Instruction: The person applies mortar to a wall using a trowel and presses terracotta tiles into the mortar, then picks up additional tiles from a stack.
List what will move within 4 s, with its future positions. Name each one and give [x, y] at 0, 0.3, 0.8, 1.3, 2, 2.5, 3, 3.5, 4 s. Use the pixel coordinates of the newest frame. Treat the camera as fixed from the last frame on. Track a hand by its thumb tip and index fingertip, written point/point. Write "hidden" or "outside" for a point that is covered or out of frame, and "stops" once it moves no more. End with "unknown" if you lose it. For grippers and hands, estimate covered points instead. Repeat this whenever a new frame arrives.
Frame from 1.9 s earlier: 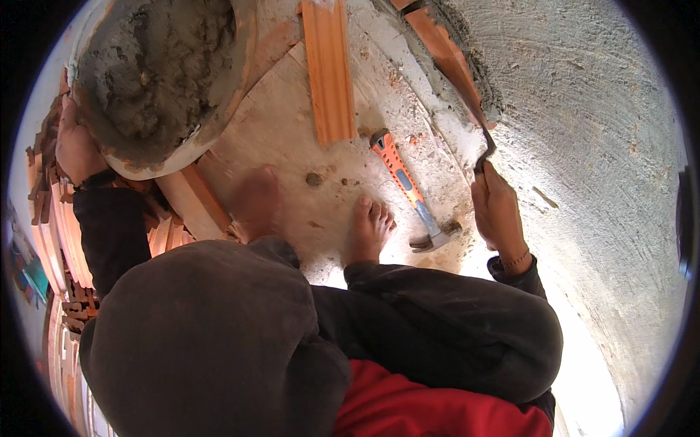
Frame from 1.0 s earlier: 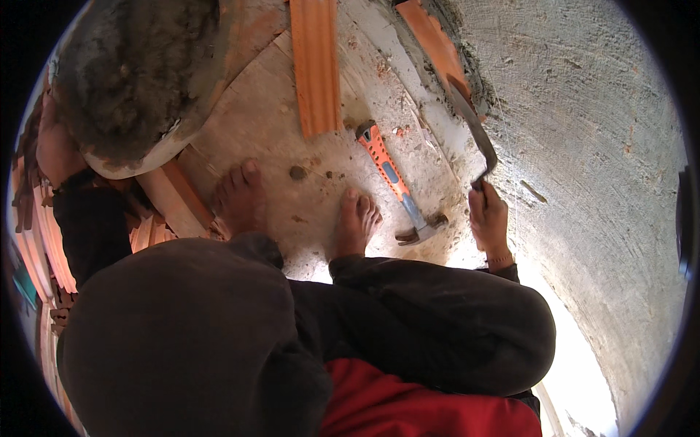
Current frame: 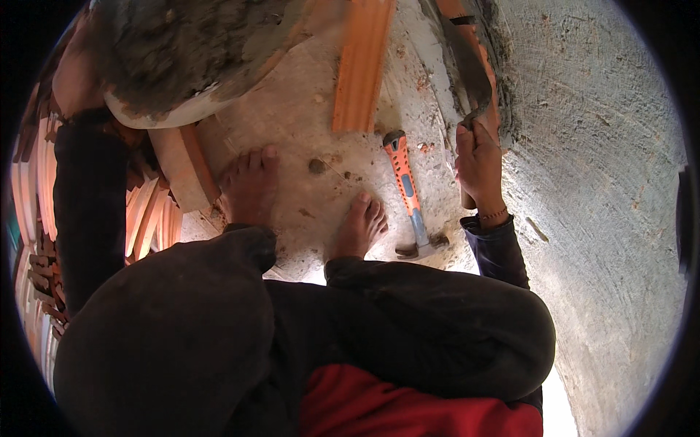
steel trowel with wooden handle: [472, 79] [469, 63] [450, 4] outside outside [450, 36] [463, 95] [448, 112] [370, 197]
right hand: [462, 129]/[459, 132] [457, 115]/[456, 118] [433, 51]/[439, 58] outside/[409, 9] outside/[413, 4] [436, 84]/[439, 86] [449, 150]/[455, 145] [440, 176]/[448, 165] [421, 194]/[420, 182]

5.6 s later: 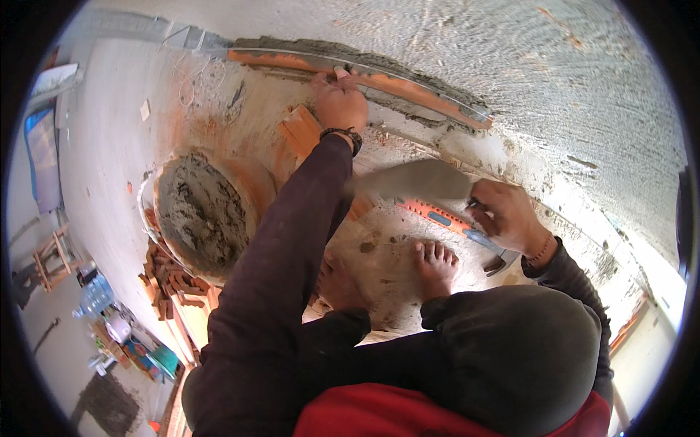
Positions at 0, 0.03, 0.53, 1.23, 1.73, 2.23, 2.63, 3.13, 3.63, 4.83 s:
steel trowel with wooden handle: [427, 180] [439, 164] [449, 102] [435, 90] [427, 84] [424, 83] [425, 84] [422, 85] [388, 111] [377, 169]
left hand: [342, 68]/[327, 73] [340, 69]/[326, 73] [339, 75]/[324, 73] [345, 75]/[330, 73] [346, 76]/[329, 74] [344, 78]/[328, 73] [346, 79]/[328, 74] [361, 85]/[324, 70] [280, 89]/[290, 77] [279, 73]/[306, 78]
right hand: [474, 211]/[472, 196] [479, 206]/[479, 191] [465, 156]/[470, 139] [451, 138]/[455, 120] [446, 139]/[454, 121] [445, 137]/[451, 116] [443, 135]/[449, 112] [442, 140]/[445, 121] [430, 160]/[435, 146] [431, 198]/[427, 182]

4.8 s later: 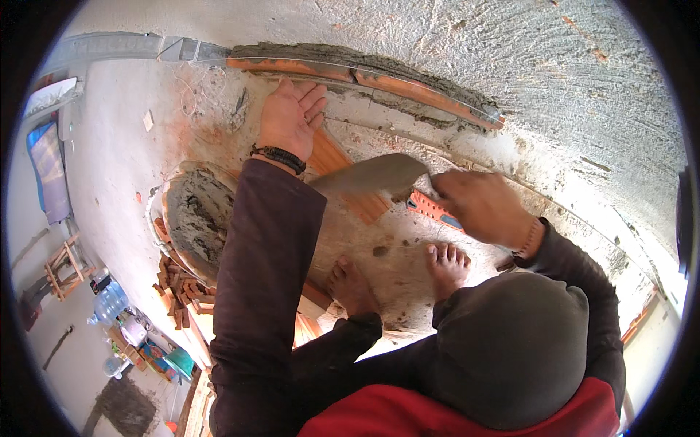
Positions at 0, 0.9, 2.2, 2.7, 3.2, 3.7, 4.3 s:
steel trowel with wooden handle: [388, 174] [448, 91] [438, 67] [434, 73] [434, 63] [431, 62] [452, 52]
left hand: [282, 79]/[311, 81] [372, 85]/[374, 87] [378, 82]/[374, 74] [376, 83]/[362, 77] [379, 85]/[363, 76] [378, 82]/[361, 70] [397, 92]/[360, 78]
right hand: [443, 202]/[439, 186] [460, 139]/[472, 132] [492, 138]/[498, 127] [480, 135]/[491, 127] [488, 132]/[497, 131] [481, 127]/[494, 124] [501, 145]/[501, 121]

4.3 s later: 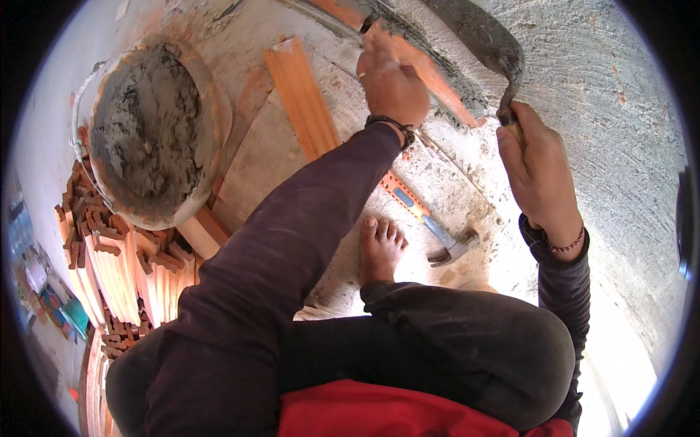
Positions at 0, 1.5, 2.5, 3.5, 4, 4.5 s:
steel trowel with wooden handle: [493, 46] [464, 95] [470, 123] [489, 121] stops
left hand: [402, 59]/[371, 33] [360, 62]/[342, 43] [379, 68]/[362, 48] [383, 67]/[365, 48] stops
right hand: [502, 135]/[505, 117] [451, 143]/[460, 139] [473, 181]/[480, 176] [485, 176]/[492, 173] stops

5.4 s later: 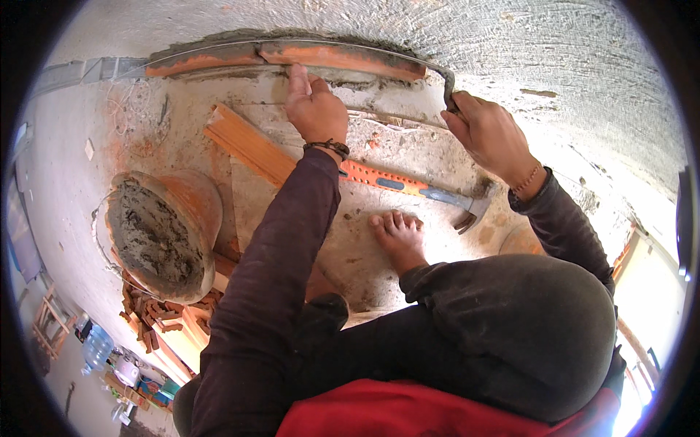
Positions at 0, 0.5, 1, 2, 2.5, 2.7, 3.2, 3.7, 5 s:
steel trowel with wooden handle: [421, 60] [413, 59] [409, 61] [344, 75] [575, 160] [619, 264] [569, 312] [552, 298] [523, 337]
left hand: [317, 77]/[295, 65] [318, 79]/[298, 67] [315, 81]/[293, 67] [298, 83]/[275, 70] [275, 82]/[280, 82] [303, 105]/[296, 114] [318, 125]/[312, 125] [311, 114]/[311, 114] [348, 119]/[341, 117]
right hand: [449, 118]/[460, 111] [440, 117]/[450, 110] [434, 117]/[444, 108] [380, 131]/[392, 115] [591, 247]/[597, 236] [616, 317]/[617, 315] [580, 335]/[584, 335] [564, 327]/[563, 335] [513, 366]/[520, 358]

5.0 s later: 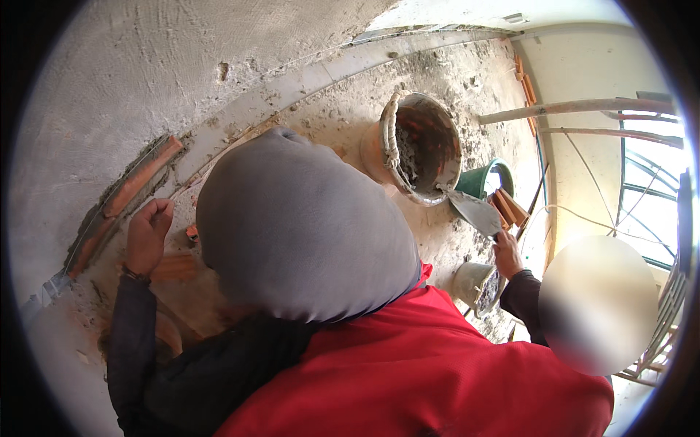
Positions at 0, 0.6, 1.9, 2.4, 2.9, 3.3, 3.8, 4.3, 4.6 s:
steel trowel with wooden handle: [480, 215] [93, 167] [123, 377] [135, 368] [147, 365] [143, 345] [135, 237] [132, 163] [139, 163]
right hand: [497, 244]/[496, 232] [152, 144]/[145, 123] [104, 369]/[94, 370] [114, 356]/[108, 351] [126, 348]/[118, 337] [140, 323]/[137, 309] [161, 217]/[169, 213] [179, 169]/[165, 157] [182, 172]/[172, 158]

